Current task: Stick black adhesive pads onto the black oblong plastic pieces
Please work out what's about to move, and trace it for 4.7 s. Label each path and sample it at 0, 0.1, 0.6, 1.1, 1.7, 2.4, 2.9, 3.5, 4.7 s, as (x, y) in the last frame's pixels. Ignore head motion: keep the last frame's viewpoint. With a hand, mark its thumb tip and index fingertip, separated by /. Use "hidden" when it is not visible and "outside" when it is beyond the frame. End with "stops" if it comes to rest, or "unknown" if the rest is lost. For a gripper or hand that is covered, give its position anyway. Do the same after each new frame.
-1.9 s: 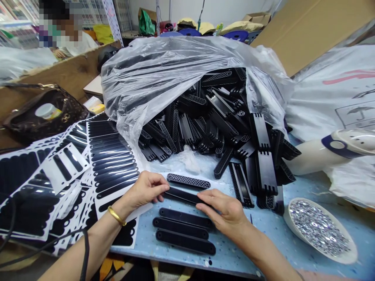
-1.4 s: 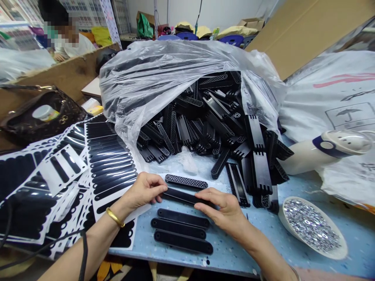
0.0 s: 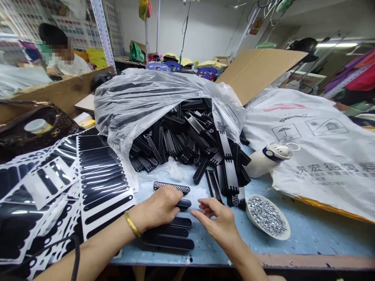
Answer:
black oblong plastic piece: (176, 203) (180, 203) (177, 202) (176, 204) (175, 204) (177, 206) (172, 202) stops
black adhesive pad: (179, 202) (182, 202) (178, 201) (177, 202) (177, 202) (178, 205) (172, 201) stops
left hand: (177, 208)/(179, 206) (175, 206)/(179, 208) (174, 203)/(189, 190) (173, 204)/(189, 188) (172, 204)/(189, 189) (172, 209)/(189, 197) (155, 197)/(158, 200) (157, 203)/(157, 202) (148, 202)/(155, 198)
right hand: (191, 208)/(195, 204) (182, 205)/(188, 201) (180, 195)/(191, 207) (178, 198)/(185, 204) (184, 194)/(186, 200) (190, 203)/(187, 205) (190, 201)/(185, 203) (172, 197)/(184, 211) (222, 211)/(223, 218)

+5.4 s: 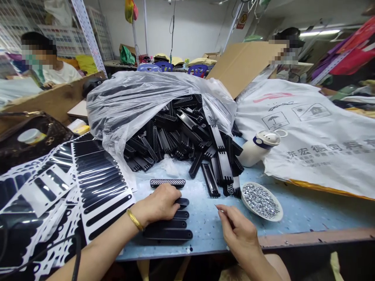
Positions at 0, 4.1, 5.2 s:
black oblong plastic piece: (178, 202) (149, 211) (141, 227)
black adhesive pad: (179, 201) (150, 206) (143, 223)
left hand: (178, 205)/(176, 207) (151, 209)/(156, 212) (145, 221)/(143, 233)
right hand: (221, 210)/(215, 209) (172, 218)/(162, 226) (159, 215)/(155, 236)

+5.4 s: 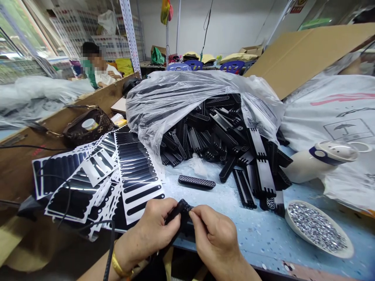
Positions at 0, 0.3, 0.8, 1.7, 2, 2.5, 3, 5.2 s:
black oblong plastic piece: (176, 216) (177, 218) (177, 220) (174, 223) (176, 225) (179, 218) (189, 185) hidden
black adhesive pad: (177, 213) (177, 215) (178, 218) (176, 222) (177, 225) (182, 217) hidden hidden
left hand: (178, 214)/(176, 224) (181, 218)/(181, 226) (185, 221)/(184, 226) (181, 217)/(177, 222) (185, 213)/(182, 216) (192, 204)/(193, 192) (191, 190)/(195, 186) unknown
right hand: (197, 210)/(191, 223) (193, 215)/(195, 227) (195, 218)/(198, 233) (200, 219)/(193, 227) (198, 216)/(194, 226) (203, 205)/(198, 215) (257, 216)/(254, 218) (193, 213)/(198, 232)

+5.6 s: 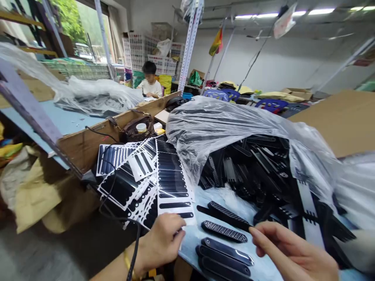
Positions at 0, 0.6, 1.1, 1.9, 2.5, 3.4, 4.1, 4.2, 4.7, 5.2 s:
black adhesive pad: (223, 218) (175, 199) (179, 193) (141, 153) (134, 169) (135, 163) (135, 173) (133, 172) (136, 159) (138, 167)
left hand: (182, 230)/(186, 229) (160, 210)/(158, 198) (166, 208)/(163, 201) (131, 182)/(136, 175) (127, 170)/(138, 164) (129, 170)/(138, 164) (133, 172)/(140, 165) (126, 169)/(134, 158) (127, 171)/(136, 164) (135, 172)/(140, 170)
right hand: (240, 225)/(243, 233) (185, 193)/(191, 202) (192, 192)/(197, 199) (148, 153)/(154, 157) (134, 169)/(141, 173) (133, 163)/(139, 167) (132, 172)/(137, 177) (133, 169)/(139, 175) (140, 161)/(147, 166) (134, 169)/(139, 174)

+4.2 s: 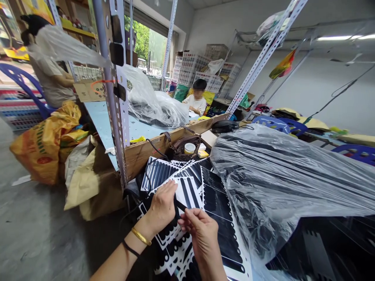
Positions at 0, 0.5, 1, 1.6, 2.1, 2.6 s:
black adhesive pad: (180, 206) (185, 191) (183, 199) stops
small white backing sheet with black pads: (188, 194) (188, 194) (189, 196) (190, 200) (191, 204) (191, 204)
left hand: (169, 195)/(180, 185) (169, 197)/(179, 193) (176, 202)/(181, 201) (175, 205)/(181, 204) (185, 229)/(191, 221) outside/(204, 255)
right hand: (186, 208)/(187, 214) (193, 198)/(195, 203) (186, 207)/(185, 210) (180, 230)/(177, 225) outside outside

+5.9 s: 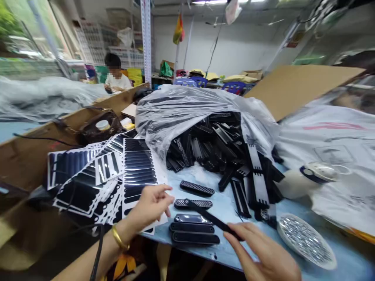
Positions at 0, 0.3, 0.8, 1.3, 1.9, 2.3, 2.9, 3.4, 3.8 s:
black oblong plastic piece: (193, 205) (195, 206) (201, 205) (199, 204) stops
black adhesive pad: (212, 219) (221, 206) (202, 205) (200, 205) stops
left hand: (179, 200)/(178, 195) (179, 207)/(184, 202) (181, 199)/(185, 199) (180, 199)/(184, 197) (181, 198)/(185, 196) (181, 198)/(184, 197) (187, 188)/(186, 193) (188, 196)/(187, 194) (189, 187)/(186, 193)
right hand: (244, 233)/(239, 226) (238, 215)/(236, 211) (215, 206)/(211, 202) (213, 204)/(209, 201) stops

